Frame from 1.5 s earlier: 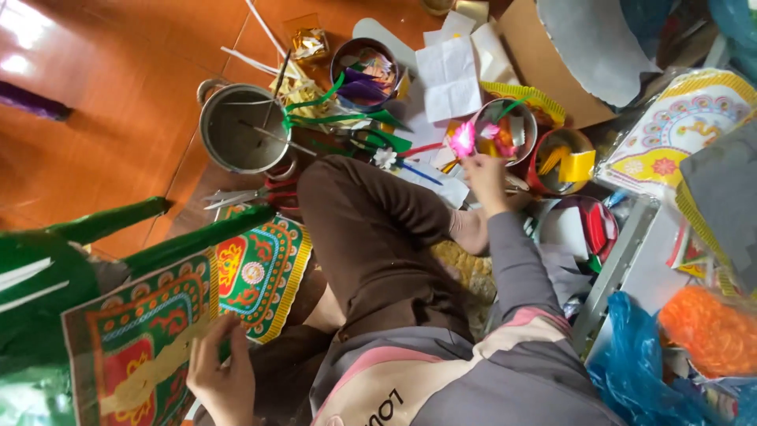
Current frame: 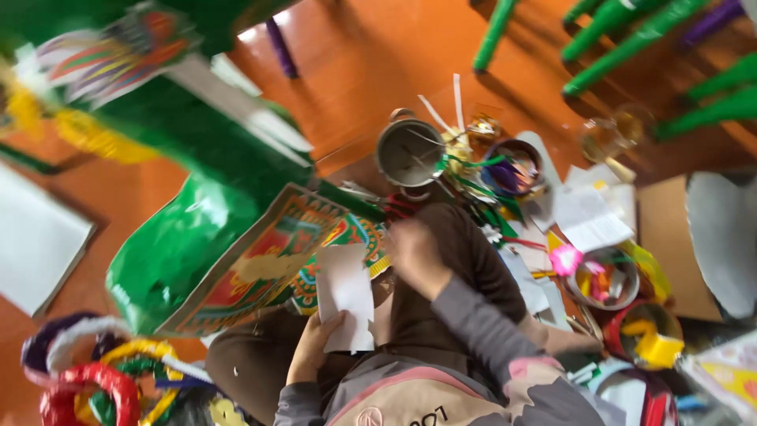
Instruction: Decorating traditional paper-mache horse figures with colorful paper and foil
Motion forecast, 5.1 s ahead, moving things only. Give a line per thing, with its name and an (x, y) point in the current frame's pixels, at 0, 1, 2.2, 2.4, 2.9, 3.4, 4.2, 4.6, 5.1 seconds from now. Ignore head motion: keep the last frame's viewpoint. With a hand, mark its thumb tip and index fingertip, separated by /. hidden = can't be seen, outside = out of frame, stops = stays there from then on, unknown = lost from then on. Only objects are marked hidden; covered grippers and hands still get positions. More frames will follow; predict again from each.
red patterned paper saddle with white back: (345, 298) (339, 283) (325, 283) (333, 281) (335, 279) (332, 278) (336, 277) (339, 274) (339, 269)
left hand: (345, 313)/(344, 310) (338, 291)/(336, 288) (333, 288)/(331, 292) (333, 288)/(332, 291) (331, 284)/(329, 288) (324, 278)/(327, 284) (329, 280)/(332, 285) (338, 279)/(338, 284) (343, 281)/(339, 281)
right hand: (381, 244)/(387, 245) (393, 220)/(389, 215) (343, 280)/(329, 270) (359, 273)/(345, 260) (353, 279)/(355, 271) (376, 317)/(370, 305) (377, 303)/(377, 297) (350, 287)/(359, 293) (435, 192)/(435, 190)

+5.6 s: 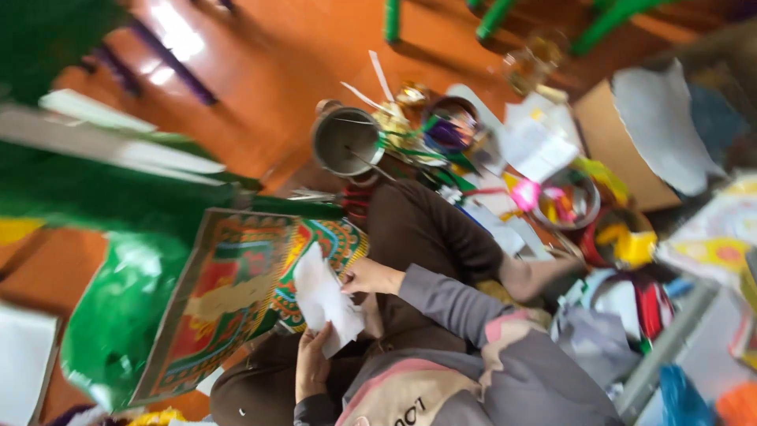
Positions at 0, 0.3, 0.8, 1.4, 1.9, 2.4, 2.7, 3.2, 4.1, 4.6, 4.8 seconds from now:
red patterned paper saddle with white back: (324, 301) (328, 293) (333, 296) (331, 297) (276, 349) (187, 400) (68, 350) (111, 323) (127, 317) (107, 319) (106, 321)
white backing paper sheet: hidden (357, 260) (619, 200) hidden hidden hidden hidden hidden hidden hidden hidden
left hand: (330, 322)/(329, 313) (331, 316)/(328, 309) (333, 318)/(330, 308) (327, 322)/(325, 312) (244, 373)/(261, 345) (176, 417)/(175, 417) (45, 398)/(5, 413) (86, 366)/(67, 348) (160, 357)/(62, 350) (170, 353)/(77, 334) (170, 365)/(77, 335)
right hand: (341, 291)/(351, 290) (370, 271)/(373, 270) (650, 220)/(649, 207) (598, 161)/(597, 156) (274, 340)/(270, 345) (174, 389)/(171, 392) (75, 332)/(54, 323) (113, 302)/(103, 304) outside/(71, 322) (175, 338)/(87, 331) (191, 318)/(97, 333)

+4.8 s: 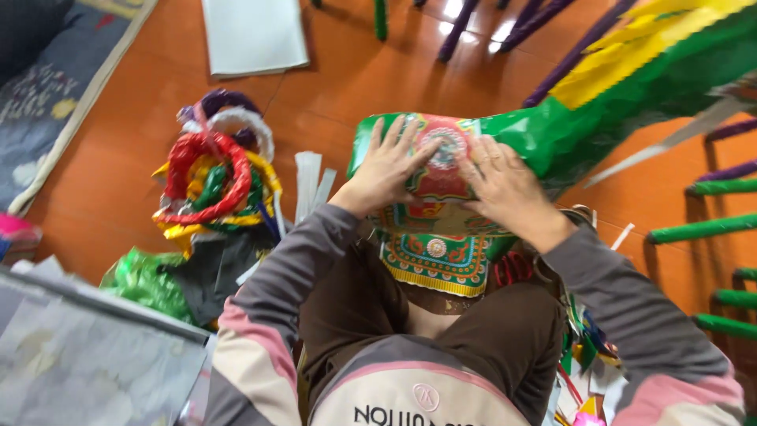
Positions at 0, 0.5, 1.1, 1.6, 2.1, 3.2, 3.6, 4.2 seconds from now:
green serrated paper strip with pale back: (614, 303) (614, 303) (614, 303) (614, 303) (628, 313) (432, 271) (409, 263) (368, 258)
left hand: (413, 207)/(437, 139) (281, 207)/(270, 192) (401, 268)/(411, 269) (403, 259)/(415, 261) (402, 264)/(411, 266) (437, 275)/(431, 259) (405, 269)/(416, 258) (358, 242)/(358, 234)
right hand: (467, 213)/(459, 159) (440, 302)/(438, 284) (574, 292)/(570, 290) (569, 263)/(565, 264) (600, 286)/(593, 275) (455, 277)/(436, 265) (441, 276)/(416, 265) (408, 261)/(409, 243)

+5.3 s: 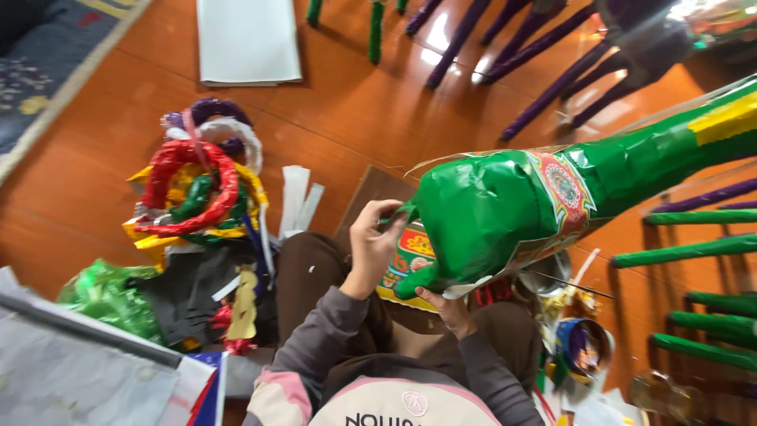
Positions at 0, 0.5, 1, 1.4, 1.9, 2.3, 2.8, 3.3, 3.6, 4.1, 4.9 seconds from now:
green paper horse with yellow mane: (520, 207) (539, 203) (552, 201) (513, 194) (415, 180) (385, 171) (397, 163) stops
green serrated paper strip with pale back: (400, 215) (404, 201) (409, 186) (349, 244) (307, 265) (328, 268) (392, 277) (472, 325) (491, 363) (482, 374) (474, 360)
left hand: (406, 214)/(403, 204) (492, 194)/(497, 188) (407, 191)/(404, 184) (343, 219)/(340, 214) (274, 246)/(272, 244) (303, 250)/(302, 248) (396, 276)/(393, 264) (476, 357)/(482, 337) (467, 376)/(479, 354) (482, 373)/(491, 363) (481, 361)/(483, 349)
right hand: (409, 285)/(420, 267) (434, 285)/(440, 267) (456, 275)/(456, 254) (418, 266)/(436, 256) (404, 278)/(415, 268) (413, 258)/(423, 239) (406, 292)/(406, 275) (495, 327)/(501, 324) (532, 378)/(536, 374) (522, 400)/(527, 390) (514, 375)/(510, 368)

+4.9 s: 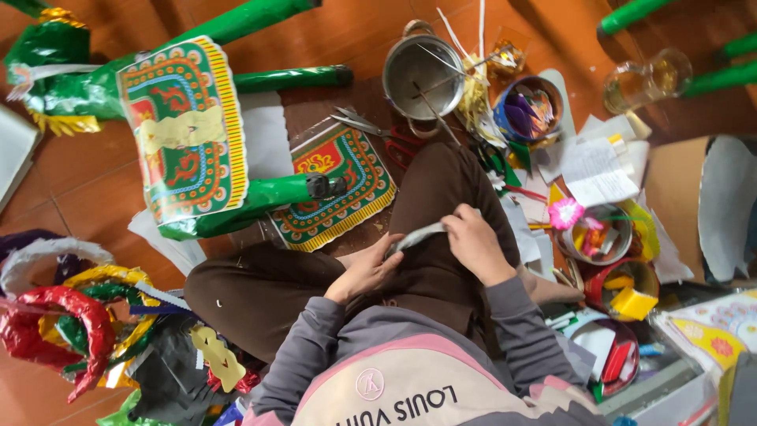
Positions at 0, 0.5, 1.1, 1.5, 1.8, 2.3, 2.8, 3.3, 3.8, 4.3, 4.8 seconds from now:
green serrated paper strip with pale back: (419, 234) (434, 232) (427, 228) stops
bunch of pale yellow paper scraps: (475, 92) (475, 92) (475, 92) (475, 92) (475, 92) (475, 92) (475, 92) (467, 73) (468, 90) (464, 93) (529, 50)
left hand: (402, 253)/(404, 234) (338, 252)/(334, 234) (178, 379)/(172, 373) outside outside (202, 318)/(211, 315) (278, 238)/(279, 230) (263, 248)/(273, 229) (261, 236)/(275, 219) (269, 242)/(277, 222) (276, 265)/(306, 251)
right hand: (451, 227)/(443, 224) (465, 211)/(468, 203) (299, 304)/(301, 305) (290, 317)/(301, 311) (288, 311)/(293, 309) (360, 237)/(361, 240) (605, 208)/(601, 206) (463, 98)/(475, 58) (467, 104)/(460, 82) (474, 81)/(469, 85) (539, 42)/(533, 27)

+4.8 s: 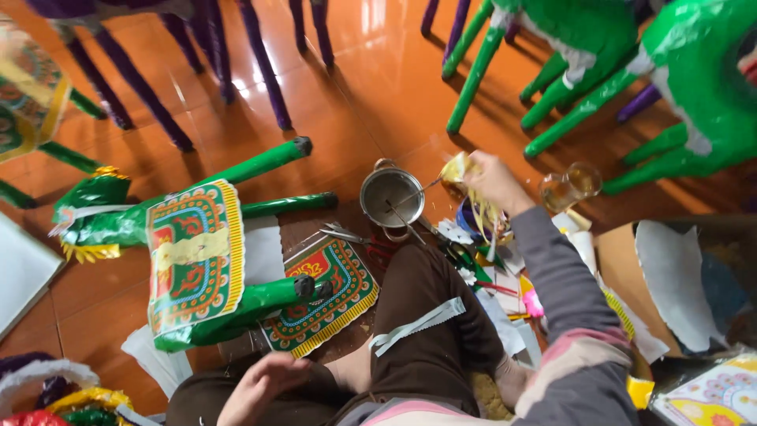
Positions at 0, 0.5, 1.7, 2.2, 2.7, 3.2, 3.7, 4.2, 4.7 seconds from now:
bunch of pale yellow paper scraps: (464, 178) hidden (220, 337) (235, 332) (265, 298) (258, 318) (238, 337) (211, 337) (203, 395)
left hand: (264, 368)/(293, 354) (273, 317)/(301, 285) (163, 339)/(175, 355) (214, 338)/(234, 300) (231, 336)/(242, 298) (229, 338)/(247, 301) (212, 351)/(205, 336) (164, 373)/(187, 339) (166, 412)/(195, 414)
right hand: (462, 173)/(456, 165) (304, 327)/(286, 318) (212, 412)/(176, 400) (186, 399)/(159, 376) (226, 302)/(226, 321) (219, 321)/(202, 304) (213, 335)/(195, 326) (164, 359)/(145, 335) (263, 392)/(247, 391)

